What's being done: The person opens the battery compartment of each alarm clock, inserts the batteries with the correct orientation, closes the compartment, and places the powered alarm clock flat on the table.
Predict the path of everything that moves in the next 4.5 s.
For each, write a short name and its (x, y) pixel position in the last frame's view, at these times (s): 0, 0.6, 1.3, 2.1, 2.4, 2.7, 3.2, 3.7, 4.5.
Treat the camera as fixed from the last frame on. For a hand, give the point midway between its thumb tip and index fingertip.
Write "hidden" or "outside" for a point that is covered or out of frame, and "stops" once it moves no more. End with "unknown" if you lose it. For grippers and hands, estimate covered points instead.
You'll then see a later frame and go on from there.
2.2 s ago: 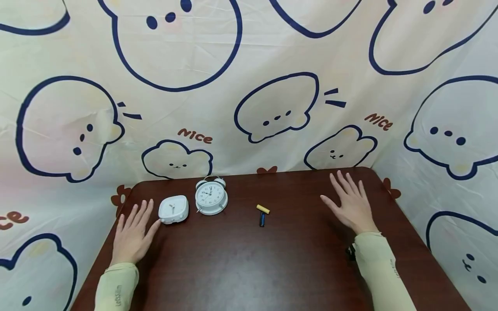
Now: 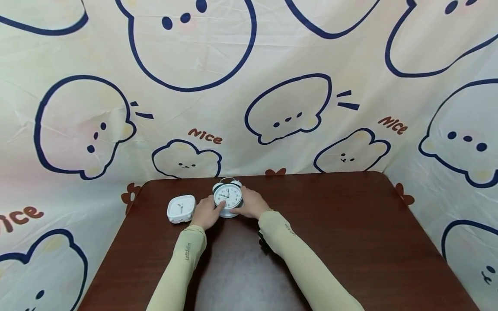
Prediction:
white twin-bell alarm clock: (228, 198) (233, 200) (233, 201) (238, 198) (241, 198) (245, 198) (260, 197) (269, 201) (269, 202)
left hand: (214, 199) (219, 201) (220, 200) (225, 197) (228, 196) (232, 196) (244, 196) (253, 201) (252, 200)
right hand: (231, 198) (236, 200) (235, 202) (240, 201) (242, 202) (247, 202) (262, 201) (271, 206) (276, 200)

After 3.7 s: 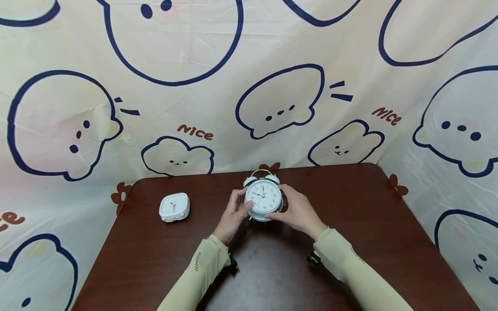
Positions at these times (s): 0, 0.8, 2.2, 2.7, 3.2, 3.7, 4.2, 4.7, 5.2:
right hand: (265, 202) (270, 196) (269, 201) (269, 203) (268, 203) (268, 201) (268, 200) (270, 195) (273, 192)

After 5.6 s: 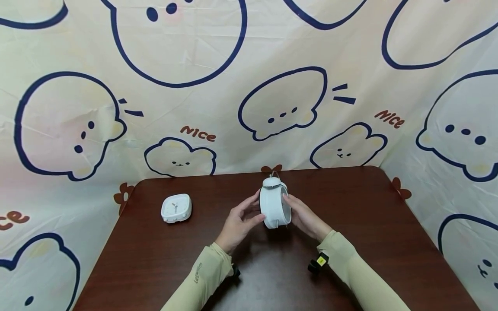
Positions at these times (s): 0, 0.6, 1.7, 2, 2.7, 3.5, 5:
white twin-bell alarm clock: (275, 205) (274, 205) (268, 208) (264, 207) (258, 205) (257, 208) (263, 206)
left hand: (258, 203) (257, 203) (253, 205) (248, 202) (241, 198) (243, 201) (240, 203)
right hand: (276, 194) (276, 194) (271, 200) (270, 201) (265, 203) (262, 204) (273, 210)

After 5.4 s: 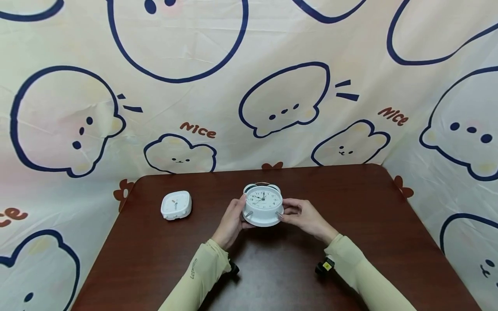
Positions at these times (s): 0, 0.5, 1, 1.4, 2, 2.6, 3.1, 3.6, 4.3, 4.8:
left hand: (242, 199) (245, 197) (244, 198) (246, 200) (249, 203) (249, 203) (256, 202) (255, 203) (253, 201) (247, 196)
right hand: (274, 210) (275, 207) (275, 206) (277, 202) (277, 200) (279, 199) (270, 199) (264, 200) (262, 206) (258, 210)

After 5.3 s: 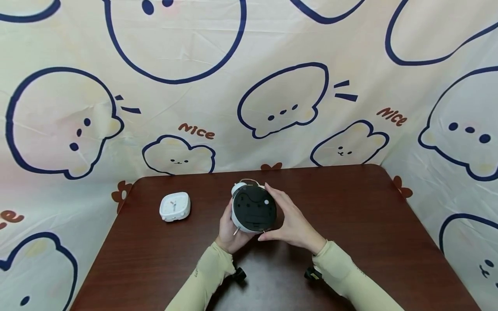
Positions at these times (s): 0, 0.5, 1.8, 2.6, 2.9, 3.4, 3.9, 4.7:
white twin-bell alarm clock: (254, 208) (256, 209) (264, 208) stops
black battery compartment cover: (254, 220) (257, 222) (264, 221) (263, 219) (263, 220) (264, 223) stops
left hand: (241, 196) (244, 198) (246, 199) (247, 197) (248, 198) (248, 203) stops
right hand: (257, 212) (258, 210) (263, 207) (265, 202) (265, 203) (264, 209) stops

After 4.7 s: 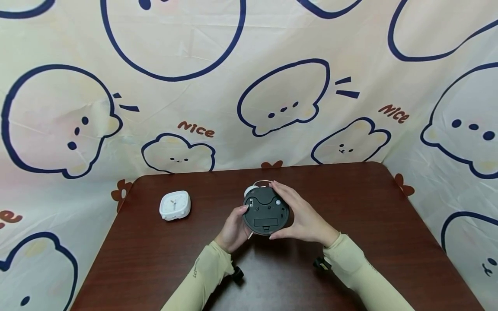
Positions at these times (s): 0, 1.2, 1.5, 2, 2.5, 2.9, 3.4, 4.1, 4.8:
black battery compartment cover: (265, 223) (264, 222) (263, 221) (262, 220) (262, 219) (261, 219) (261, 216) (267, 207) (287, 195)
right hand: (266, 211) (268, 225) (265, 224) (265, 224) (265, 223) (264, 222) (263, 221) (270, 211) (286, 195)

